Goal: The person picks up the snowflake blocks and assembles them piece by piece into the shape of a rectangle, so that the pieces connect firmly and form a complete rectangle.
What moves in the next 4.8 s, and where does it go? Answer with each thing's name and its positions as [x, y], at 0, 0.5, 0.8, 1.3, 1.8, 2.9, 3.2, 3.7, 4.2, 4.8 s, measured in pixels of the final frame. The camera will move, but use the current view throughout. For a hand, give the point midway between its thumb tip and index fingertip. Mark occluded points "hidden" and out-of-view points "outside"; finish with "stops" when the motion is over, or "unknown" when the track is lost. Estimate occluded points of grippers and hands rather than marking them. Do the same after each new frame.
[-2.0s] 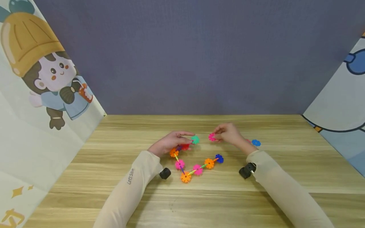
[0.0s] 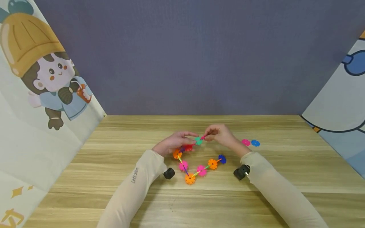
magenta snowflake block: [203, 137] [199, 136] [197, 134] [194, 133] [192, 138] [190, 138] [190, 138] [193, 139] [196, 139] [197, 140]
pink snowflake block: hidden [238, 142] [238, 142] [238, 142] [237, 143] [232, 143] [226, 141] [216, 139] [205, 137] [200, 136]
left hand: [199, 140] [198, 139] [196, 136] [193, 135] [192, 136] [190, 137] [190, 137] [193, 138] [195, 138] [197, 137]
right hand: [207, 138] [219, 133] [229, 131] [238, 134] [239, 142] [235, 142] [228, 139] [218, 136] [208, 134] [203, 133]

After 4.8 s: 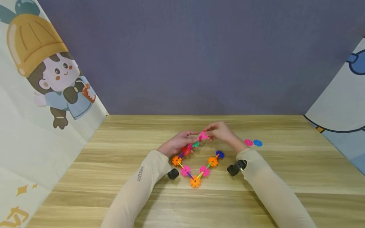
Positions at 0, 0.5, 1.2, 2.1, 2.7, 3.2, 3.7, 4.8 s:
multicolored snowflake block assembly: [197, 161] [194, 160] [201, 164] [201, 161] [201, 161] [199, 164] [202, 163] [207, 161]
magenta snowflake block: [200, 139] [200, 139] [201, 142] [195, 139] [194, 140] [191, 144] [192, 144] [195, 144]
pink snowflake block: [204, 136] [203, 136] [203, 137] [197, 134] [195, 135] [192, 138] [192, 139] [195, 138]
green snowflake block: [248, 148] [248, 148] [248, 148] [248, 148] [249, 147] [249, 153] [248, 153] [209, 136]
right hand: [207, 133] [206, 133] [213, 131] [239, 135] [251, 146] [252, 155] [250, 155] [214, 138]

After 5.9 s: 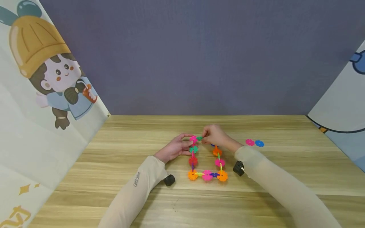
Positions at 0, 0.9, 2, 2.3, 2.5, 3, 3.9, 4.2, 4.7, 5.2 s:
left hand: [194, 140] [195, 142] [196, 143] [197, 142] [197, 142] [196, 141] [198, 135] stops
right hand: [204, 141] [204, 141] [204, 143] [206, 141] [212, 138] [229, 134] [254, 138] [253, 140] [253, 141] [251, 138]

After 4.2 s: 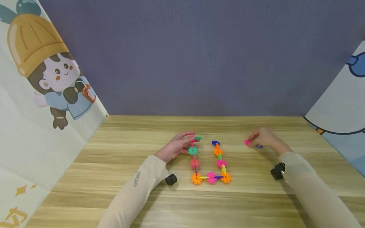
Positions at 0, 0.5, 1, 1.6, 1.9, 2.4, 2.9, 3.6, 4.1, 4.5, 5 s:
magenta snowflake block: [192, 144] [192, 145] [192, 145] [192, 145] [193, 146] [192, 148] [193, 147] [193, 145] [193, 146] [190, 152] [188, 154]
pink snowflake block: [192, 137] [192, 138] [191, 138] [192, 140] [193, 141] [193, 144] [194, 144] [193, 143] [192, 143] [188, 149] [187, 150]
green snowflake block: [198, 139] [198, 138] [197, 139] [198, 140] [198, 140] [198, 142] [199, 141] [198, 140] [197, 140] [195, 146] [193, 148]
pink snowflake block: [248, 142] [249, 143] [246, 144] [234, 141] [225, 139] [211, 143] [207, 140] [204, 137] [204, 139] [200, 145] [199, 147]
left hand: [196, 136] [196, 136] [195, 137] [196, 137] [197, 138] [197, 139] [197, 139] [196, 136] [195, 137] [196, 142] [197, 143]
right hand: [251, 144] [252, 145] [249, 142] [237, 139] [229, 138] [216, 141] [209, 139] [207, 137] [206, 138] [203, 145] [216, 137]

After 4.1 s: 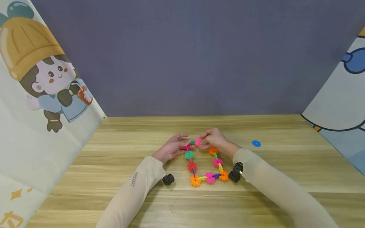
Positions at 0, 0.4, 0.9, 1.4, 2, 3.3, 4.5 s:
multicolored snowflake block assembly: [205, 163] [202, 170] [201, 170] [201, 170] [203, 171] [201, 170] [205, 173]
magenta snowflake block: [188, 149] [185, 155] [183, 157] [183, 157] [185, 158] [183, 157] [188, 157]
pink snowflake block: [188, 146] [183, 152] [182, 153] [181, 153] [184, 154] [182, 153] [187, 154]
green snowflake block: [193, 142] [190, 149] [188, 151] [188, 150] [190, 151] [189, 150] [193, 151]
pink snowflake block: [198, 142] [195, 148] [194, 150] [193, 149] [195, 149] [194, 147] [199, 149]
light blue snowflake block: [257, 144] [257, 144] [257, 144] [257, 144] [256, 152] [245, 150] [211, 148]
right hand: [201, 141] [198, 148] [211, 140] [243, 140] [259, 146] [251, 149] [218, 148]

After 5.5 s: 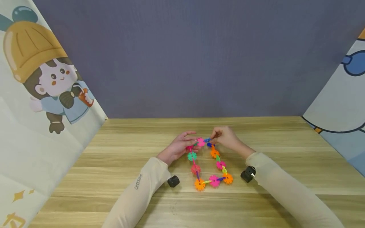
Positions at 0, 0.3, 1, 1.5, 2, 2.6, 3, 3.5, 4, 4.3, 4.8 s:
multicolored snowflake block assembly: [208, 165] [208, 164] [207, 163] [205, 166] [206, 166] [206, 161] [206, 160] [205, 158] [203, 164] [206, 167] [199, 157]
magenta snowflake block: [190, 151] [191, 150] [190, 150] [188, 153] [189, 152] [189, 149] [190, 148] [190, 146] [188, 151] [188, 154] [182, 147]
pink snowflake block: [189, 148] [190, 147] [188, 147] [187, 149] [188, 148] [188, 145] [188, 144] [188, 143] [187, 148] [187, 150] [179, 143]
pink snowflake block: [201, 142] [201, 141] [199, 141] [198, 144] [199, 143] [199, 140] [199, 139] [199, 137] [198, 140] [199, 143] [190, 135]
light blue snowflake block: [207, 140] [206, 138] [206, 139] [204, 141] [205, 141] [205, 138] [206, 137] [205, 135] [205, 138] [205, 142] [196, 132]
left hand: [197, 137] [197, 135] [197, 137] [195, 139] [196, 139] [195, 136] [196, 135] [196, 133] [196, 136] [197, 141] [188, 132]
right hand: [212, 141] [212, 140] [211, 141] [216, 138] [216, 141] [217, 140] [219, 134] [215, 133] [215, 136] [215, 138] [221, 137]

